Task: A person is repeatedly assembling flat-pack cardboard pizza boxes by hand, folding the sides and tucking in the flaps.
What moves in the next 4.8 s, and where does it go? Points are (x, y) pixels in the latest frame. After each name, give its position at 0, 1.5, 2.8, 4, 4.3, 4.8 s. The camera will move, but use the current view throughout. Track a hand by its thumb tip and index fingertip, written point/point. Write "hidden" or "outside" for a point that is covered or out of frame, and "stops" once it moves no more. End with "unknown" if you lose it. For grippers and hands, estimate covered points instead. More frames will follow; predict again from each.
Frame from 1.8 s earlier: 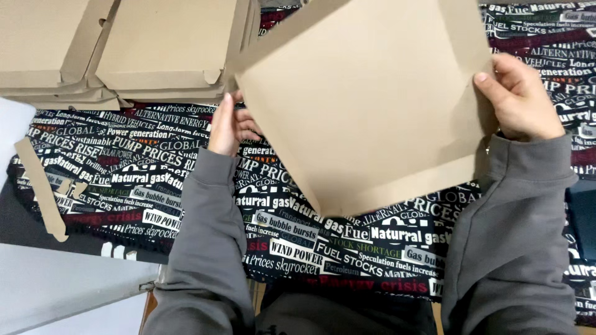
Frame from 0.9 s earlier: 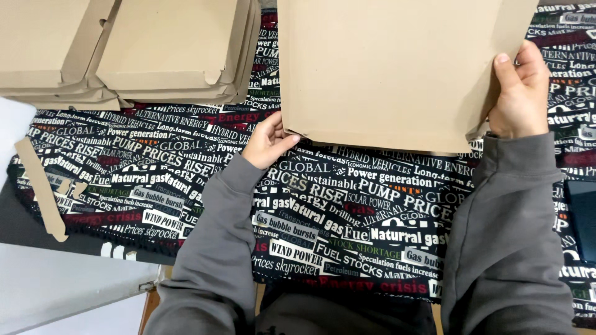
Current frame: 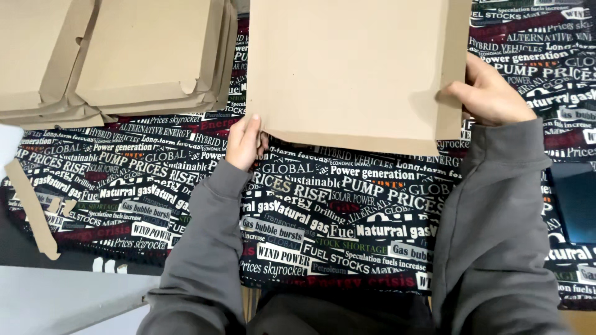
brown cardboard pizza box lid: (149, 42) (149, 42) (137, 48) (302, 234) (198, 189) (194, 67)
left hand: (258, 115)/(264, 134) (296, 114)/(293, 101) (186, 76)/(181, 60) (227, 313)/(227, 305) (134, 279)/(125, 267) (134, 154)/(125, 144)
right hand: (446, 90)/(434, 60) (379, 105)/(416, 65) (363, 120)/(380, 85) (366, 121)/(382, 87) (365, 118)/(381, 86) (377, 87)/(367, 64)

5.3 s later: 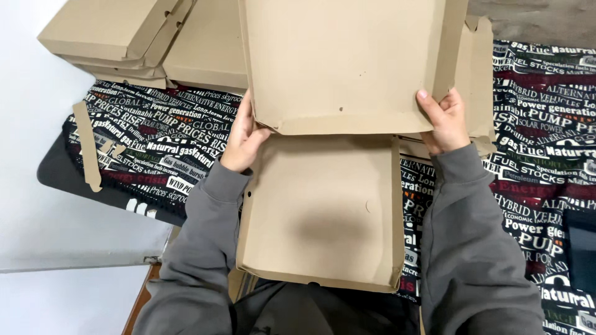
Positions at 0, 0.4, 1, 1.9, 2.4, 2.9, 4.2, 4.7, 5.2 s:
brown cardboard pizza box lid: (352, 51) (337, 52) (381, 47) (405, 69) (417, 67) (417, 67) (417, 67) hidden hidden
brown cardboard pizza box base with holes: (321, 209) (321, 209) (321, 209) (318, 208) (308, 105) (311, 113) (308, 54) (404, 57) (407, 69)
left hand: (269, 134)/(255, 81) (258, 132)/(251, 94) (269, 105)/(283, 81) (246, 141)/(251, 133) (204, 118)/(201, 104) (218, 120)/(213, 109) (248, 102)/(252, 98) (349, 86)/(330, 79) (336, 102)/(331, 84)
right hand: (421, 90)/(429, 79) (409, 95)/(421, 83) (455, 86)/(471, 66) (469, 100)/(489, 91) (423, 101)/(405, 98) (416, 117)/(413, 111) (385, 123)/(381, 89) (472, 103)/(492, 79) (478, 126)/(490, 118)

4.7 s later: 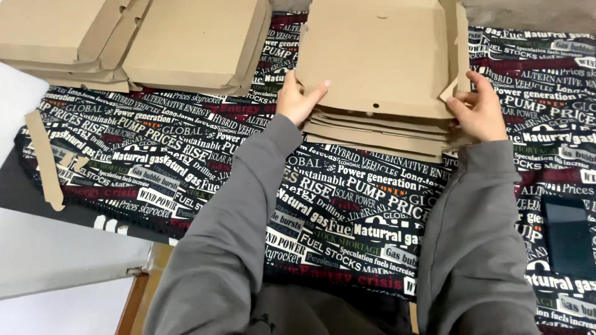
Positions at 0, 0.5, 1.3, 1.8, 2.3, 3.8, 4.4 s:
brown cardboard pizza box base with holes: (382, 51) (385, 63) stops
brown cardboard pizza box lid: (194, 39) (194, 39) (194, 39) (194, 39) (194, 39) (315, 117) (324, 196)
left hand: (326, 85)/(306, 77) (315, 100)/(308, 81) (327, 113)/(320, 91) (326, 107)/(315, 86) (241, 78)/(207, 58) (248, 198)/(255, 197) (234, 239)/(239, 233)
right hand: (452, 97)/(470, 71) (459, 119)/(469, 109) (368, 85)/(392, 47) (342, 80)/(366, 53) (347, 84)/(371, 58) (432, 135)/(423, 132) (436, 135)/(408, 126)

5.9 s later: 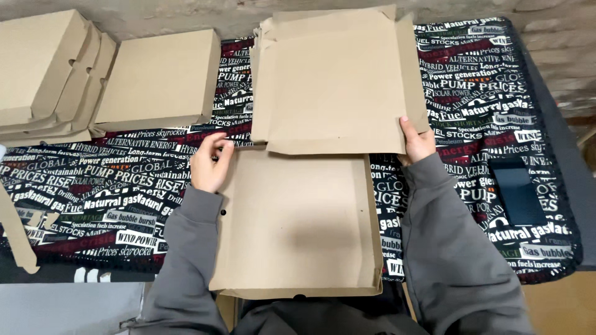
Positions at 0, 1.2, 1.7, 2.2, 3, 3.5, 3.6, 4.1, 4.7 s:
brown cardboard pizza box lid: (337, 82) (331, 71) (331, 71) (331, 71) (331, 71) hidden hidden hidden hidden
brown cardboard pizza box base with holes: (298, 223) (302, 223) (302, 220) (300, 226) (301, 195) (336, 115) (338, 112) (308, 90) (318, 66)
left hand: (229, 143)/(228, 134) (233, 159)/(238, 143) (228, 155)/(235, 145) (228, 165)/(230, 151) (193, 136)/(215, 150) (243, 175)/(249, 156) (238, 164)/(247, 154) (231, 152)/(238, 149) (242, 113)/(248, 113)
right hand: (406, 113)/(409, 110) (364, 149)/(361, 145) (382, 144)/(376, 131) (365, 162)/(361, 141) (364, 163)/(359, 156) (409, 119)/(412, 110) (408, 118)/(411, 109) (396, 123)/(383, 108) (392, 134)/(407, 100)

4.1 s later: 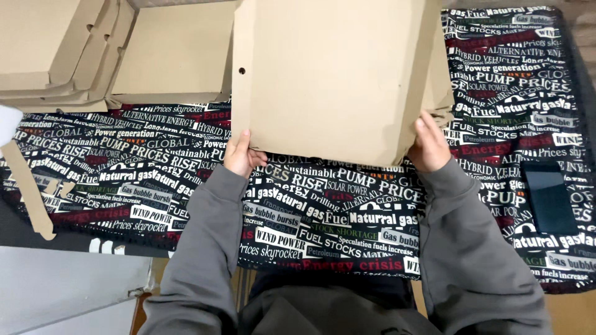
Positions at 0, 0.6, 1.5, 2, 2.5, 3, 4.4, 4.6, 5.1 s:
brown cardboard pizza box base with holes: (333, 73) (348, 47) (359, 53) (359, 53) (359, 53) (359, 53) hidden hidden hidden
brown cardboard pizza box lid: (175, 51) (175, 51) (175, 51) (163, 51) (263, 67) (348, 222) (344, 58) (352, 62) (358, 62)
left hand: (248, 133)/(254, 131) (263, 92)/(269, 93) (242, 86)/(228, 70) (190, 68)/(203, 45) (242, 120)/(243, 113) (276, 274)/(283, 266) (262, 100)/(277, 98) (258, 105)/(269, 92) (285, 134)/(280, 94)
right hand: (427, 114)/(413, 97) (420, 126)/(441, 90) (412, 120)/(430, 99) (400, 126)/(402, 111) (418, 119)/(419, 107) (449, 111)/(407, 117) (441, 111)/(437, 93) (433, 122)/(427, 99) (425, 125)/(429, 93)

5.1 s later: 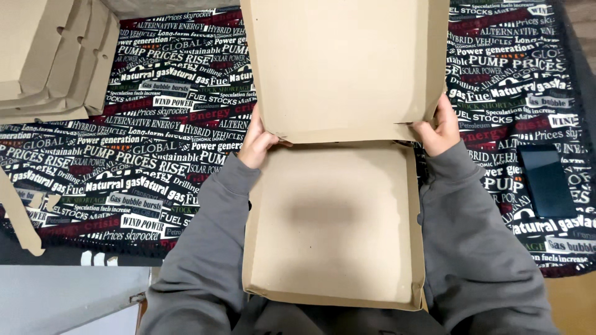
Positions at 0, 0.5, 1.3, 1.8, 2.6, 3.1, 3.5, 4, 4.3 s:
brown cardboard pizza box lid: (345, 58) (352, 55) (367, 52) (352, 51) (348, 49) (348, 49) hidden hidden hidden
brown cardboard pizza box base with holes: (333, 225) (333, 225) (333, 225) (337, 225) (344, 226) (326, 183) (362, 92) (369, 73) (349, 59)
left hand: (274, 135)/(266, 94) (275, 132)/(274, 100) (262, 112)/(260, 109) (268, 144)/(271, 141) (269, 148)/(276, 150) (234, 102)/(247, 110) (251, 113)/(263, 100) (274, 137)/(275, 100) (260, 114)/(263, 98)
right hand: (416, 119)/(420, 86) (423, 100)/(429, 89) (444, 80)/(447, 72) (426, 85)/(446, 65) (419, 144)/(412, 137) (409, 190)/(398, 174) (450, 113)/(446, 101) (466, 89)/(462, 77) (478, 84)/(449, 88)

